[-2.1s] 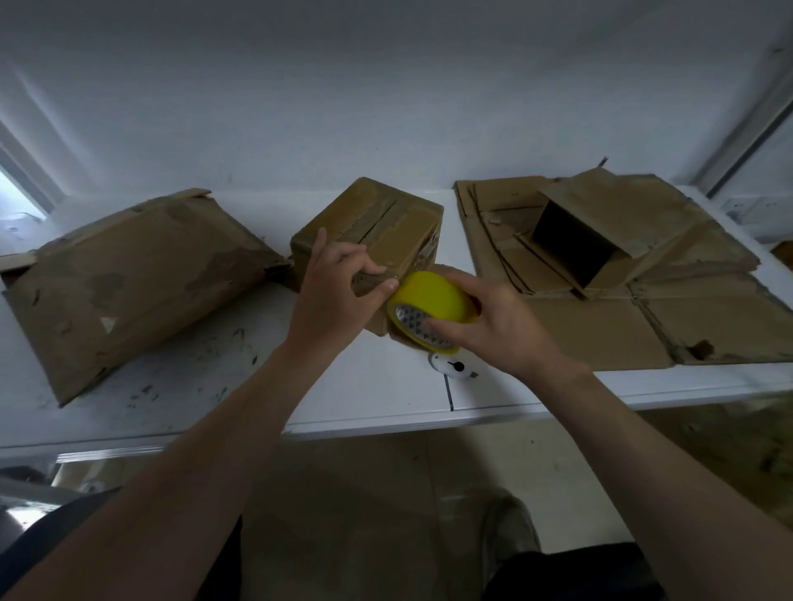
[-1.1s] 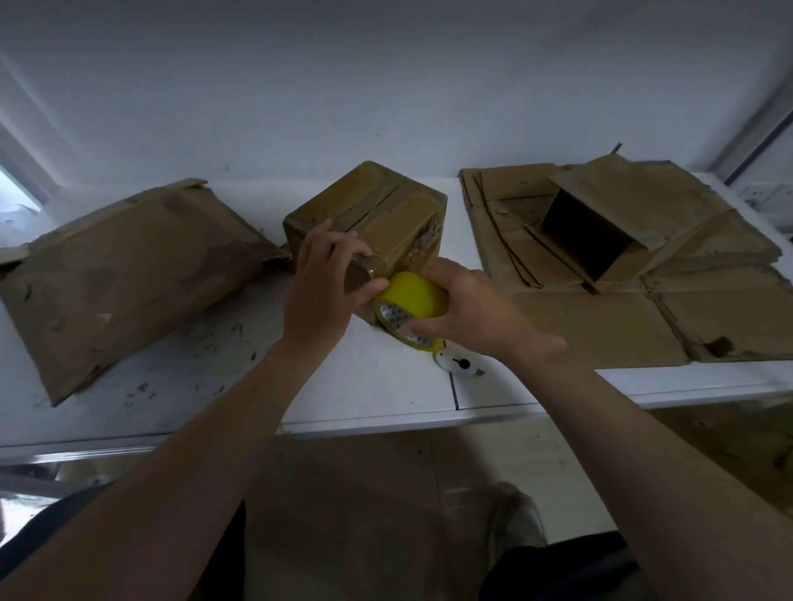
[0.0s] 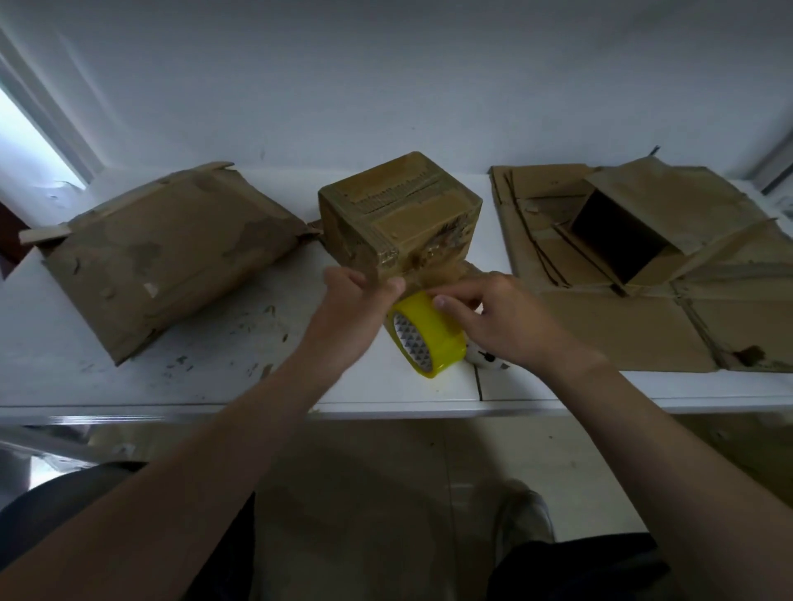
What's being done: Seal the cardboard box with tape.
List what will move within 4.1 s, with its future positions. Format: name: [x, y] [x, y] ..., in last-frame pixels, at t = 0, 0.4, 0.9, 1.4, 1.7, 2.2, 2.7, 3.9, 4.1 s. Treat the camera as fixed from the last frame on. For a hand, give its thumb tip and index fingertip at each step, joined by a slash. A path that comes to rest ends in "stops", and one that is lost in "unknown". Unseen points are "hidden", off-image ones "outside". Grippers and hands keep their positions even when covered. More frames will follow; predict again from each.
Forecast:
small cardboard box: [400, 221] [400, 221] [400, 221] [397, 222] [392, 237] [383, 258] stops
yellow tape roll: [426, 333] [430, 333] [430, 334] [421, 334] [375, 351] [354, 373] [364, 372] [309, 369] [310, 356]
small white cutter: [488, 358] [478, 355] [493, 301] [451, 225] [444, 261] [402, 249] [361, 297] [406, 309] [430, 346]
left hand: [397, 278]/[366, 280] [425, 308]/[389, 294] [426, 313]/[387, 290] [422, 309]/[392, 268] [390, 324]/[378, 277] [357, 335]/[363, 321] [363, 328]/[366, 318] [324, 321]/[323, 317] [323, 312]/[319, 304]
right hand: [437, 296]/[424, 297] [484, 362]/[499, 357] [483, 295]/[493, 302] [451, 210]/[449, 232] [447, 240]/[461, 273] [397, 250]/[399, 248] [354, 306]/[356, 298] [401, 318]/[410, 312] [431, 342]/[432, 332]

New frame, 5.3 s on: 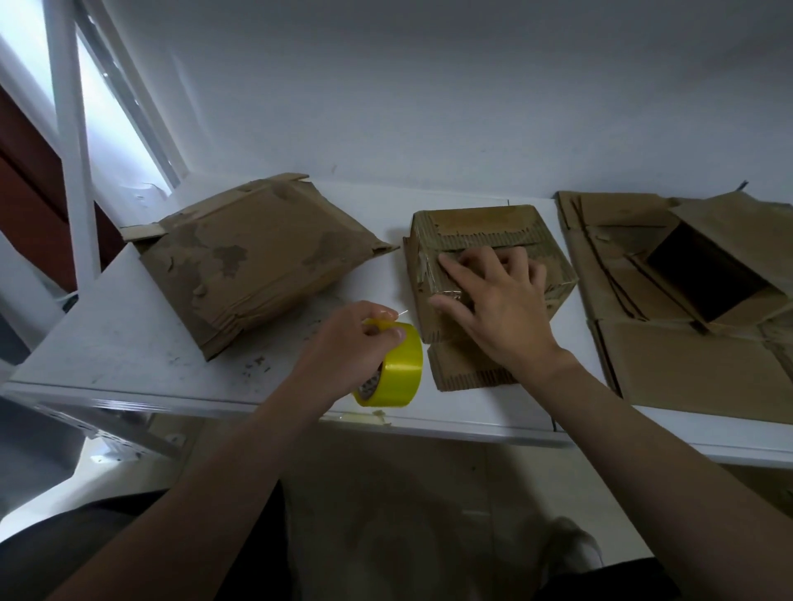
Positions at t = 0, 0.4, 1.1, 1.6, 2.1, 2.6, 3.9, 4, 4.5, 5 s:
small cardboard box: [486, 266] [490, 265] [505, 258] [518, 248] [518, 248] [518, 248] [518, 248] [518, 248] [518, 248] [511, 254]
yellow tape roll: [390, 364] [391, 364] [419, 351] [461, 340] [450, 351] [456, 369] [453, 331] [450, 340] [437, 330] [395, 325]
left hand: [402, 325]/[401, 312] [404, 325]/[402, 318] [419, 321]/[428, 301] [458, 318]/[469, 279] [441, 298]/[446, 291] [446, 316]/[445, 324] [458, 305]/[432, 280] [459, 307]/[435, 276] [456, 319]/[450, 302] [439, 250]/[423, 224]
right hand: [437, 291]/[448, 255] [425, 298]/[447, 254] [475, 287]/[483, 247] [468, 295]/[470, 298] [465, 298]/[466, 300] [465, 310]/[475, 234] [471, 297]/[468, 299] [472, 299]/[468, 304] [458, 321]/[479, 328] [529, 264]/[551, 262]

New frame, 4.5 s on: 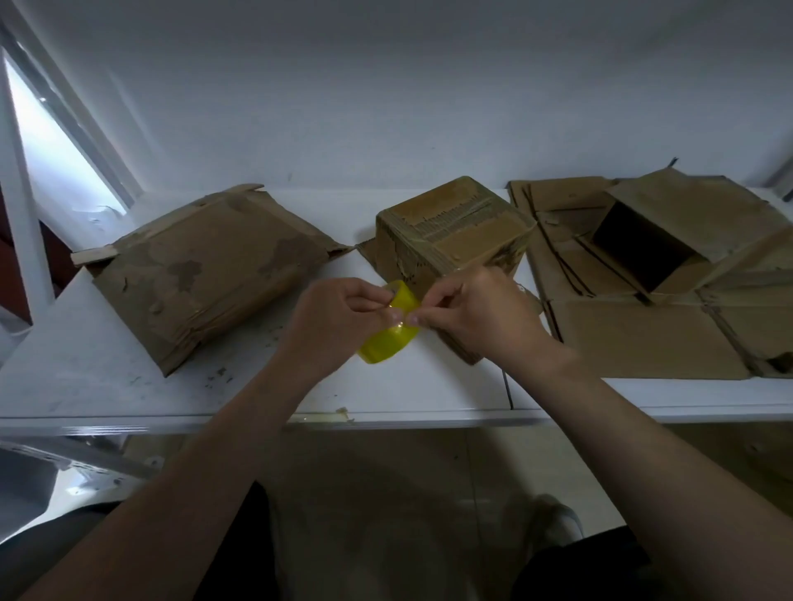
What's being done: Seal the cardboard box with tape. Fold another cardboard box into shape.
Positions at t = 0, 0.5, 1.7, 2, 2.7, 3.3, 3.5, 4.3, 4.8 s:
small cardboard box: [454, 242] [452, 245] [478, 167] [471, 130] [403, 159] [315, 132] stops
yellow tape roll: [389, 325] [352, 324] [352, 324] [352, 324] [352, 324] [342, 320] [337, 326] [392, 313] [392, 313]
larger stained cardboard box: [208, 271] [208, 271] [208, 271] [208, 271] [208, 271] [188, 251] [187, 261] [180, 176] [162, 196]
left hand: [401, 312]/[394, 296] [386, 248]/[370, 224] [376, 143]/[411, 149] [382, 169]/[369, 168] [385, 244]/[392, 205] [320, 270]/[317, 237] [279, 309]/[279, 260] [206, 259]/[186, 245] [193, 153]/[163, 127]
right hand: [402, 314]/[423, 318] [471, 253]/[493, 250] [587, 125]/[528, 142] [509, 183]/[532, 189] [441, 235]/[432, 208] [329, 329]/[332, 273] [328, 352]/[323, 282] [286, 233]/[306, 209] [269, 165]/[254, 162]

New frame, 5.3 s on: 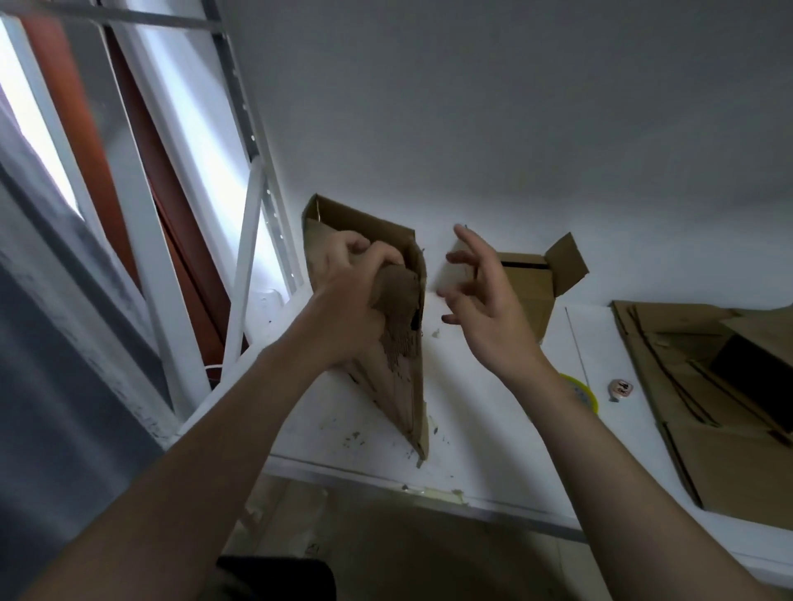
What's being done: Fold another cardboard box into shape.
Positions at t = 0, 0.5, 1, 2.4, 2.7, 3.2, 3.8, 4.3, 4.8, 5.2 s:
yellow tape roll: [579, 397] [579, 397] [579, 397] [579, 397] [579, 397] [579, 397] [579, 397] [562, 407] [637, 298] [475, 286]
larger stained cardboard box: [378, 322] [393, 357] [440, 391] [454, 393] [453, 390] [449, 400] [383, 388] [421, 386] [477, 391] [457, 374]
left hand: [382, 310]/[402, 267] [343, 320]/[354, 308] [386, 304]/[376, 325] [455, 381]/[419, 292] [472, 394]/[430, 301] [408, 377]/[447, 340] [372, 337]/[379, 319] [398, 344]/[395, 319] [451, 343]/[446, 329] [486, 340]/[457, 278]
right hand: [451, 289]/[453, 230] [438, 285]/[401, 238] [450, 348]/[476, 296] [425, 345]/[406, 282] [455, 268]/[444, 261] [388, 394]/[435, 341] [450, 388]/[410, 339] [570, 437]/[563, 417] [628, 282]/[636, 314] [478, 285]/[491, 299]

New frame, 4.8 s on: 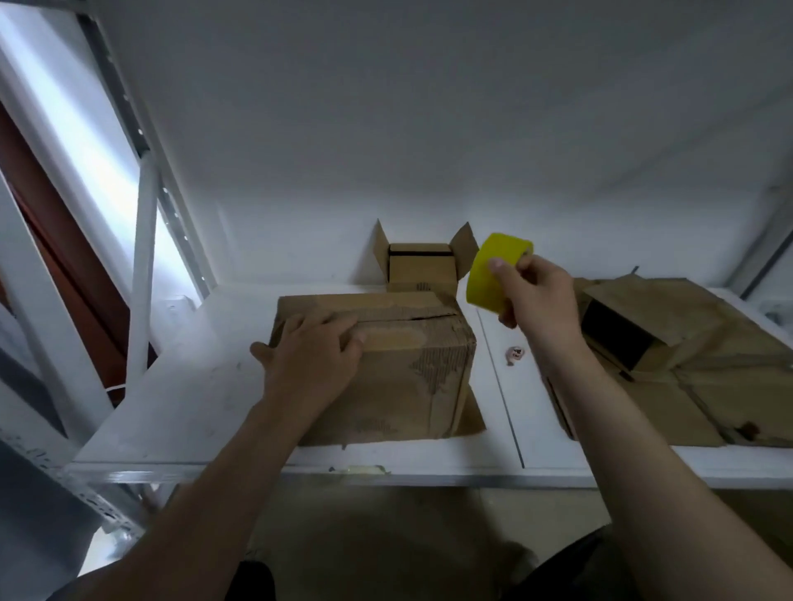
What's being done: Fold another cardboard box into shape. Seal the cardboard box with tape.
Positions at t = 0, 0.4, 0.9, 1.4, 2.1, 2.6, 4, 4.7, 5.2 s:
yellow tape roll: [498, 273] [368, 273] [354, 292] [364, 297] [352, 307] [350, 285] [365, 290] [311, 293] [299, 297]
left hand: [357, 327]/[355, 315] [386, 320]/[358, 267] [366, 319]/[351, 297] [326, 285]/[336, 296] [322, 285]/[322, 321] [312, 284]/[311, 309] [262, 280]/[268, 300] [211, 314]/[219, 332] [254, 355]/[259, 373]
right hand: [496, 260]/[505, 287] [375, 271]/[387, 283] [366, 287]/[368, 237] [395, 288]/[383, 242] [386, 298]/[374, 247] [387, 274]/[351, 232] [402, 283]/[357, 249] [360, 287]/[309, 242] [343, 302]/[304, 255]

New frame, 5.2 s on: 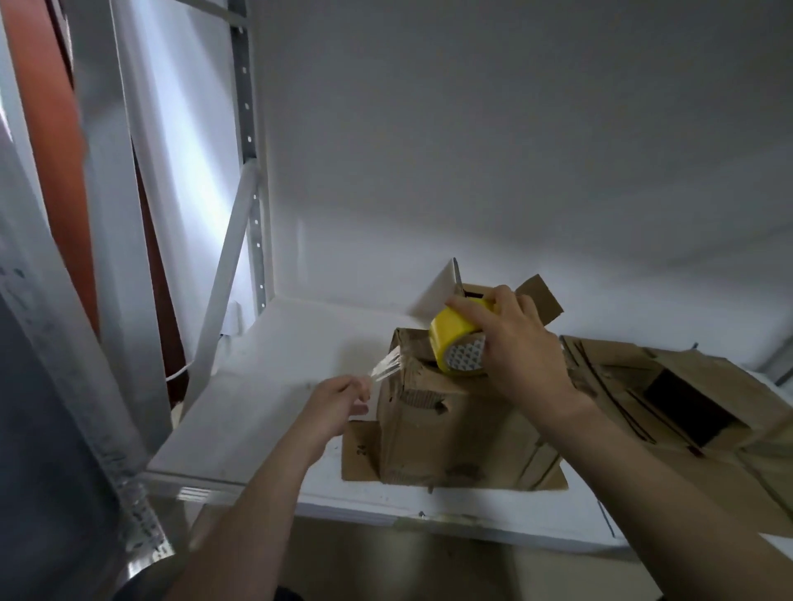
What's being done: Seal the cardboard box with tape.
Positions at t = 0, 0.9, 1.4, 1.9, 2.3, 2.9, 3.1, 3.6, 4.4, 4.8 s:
yellow tape roll: [463, 337] [468, 339] [467, 330] [475, 332] [568, 328] [552, 285] [547, 270] [539, 241] [535, 277] [513, 292]
larger stained cardboard box: [465, 415] [465, 415] [477, 416] [487, 420] [498, 413] [510, 417] stops
left hand: [363, 382]/[369, 402] [427, 351]/[404, 310] [424, 364]/[404, 327] [428, 360]/[417, 328] [426, 364]/[421, 327] [443, 322]/[450, 288] [487, 300]/[493, 294] [471, 309]/[485, 343] [431, 367]/[428, 383] [359, 329]/[353, 339]
right hand: [479, 344]/[453, 293] [486, 340]/[462, 285] [483, 333]/[480, 285] [492, 328]/[470, 299] [560, 305]/[549, 294] [556, 268]/[552, 233] [555, 252]/[547, 216] [547, 225]/[545, 176] [536, 261]/[534, 226] [528, 291]/[505, 258]

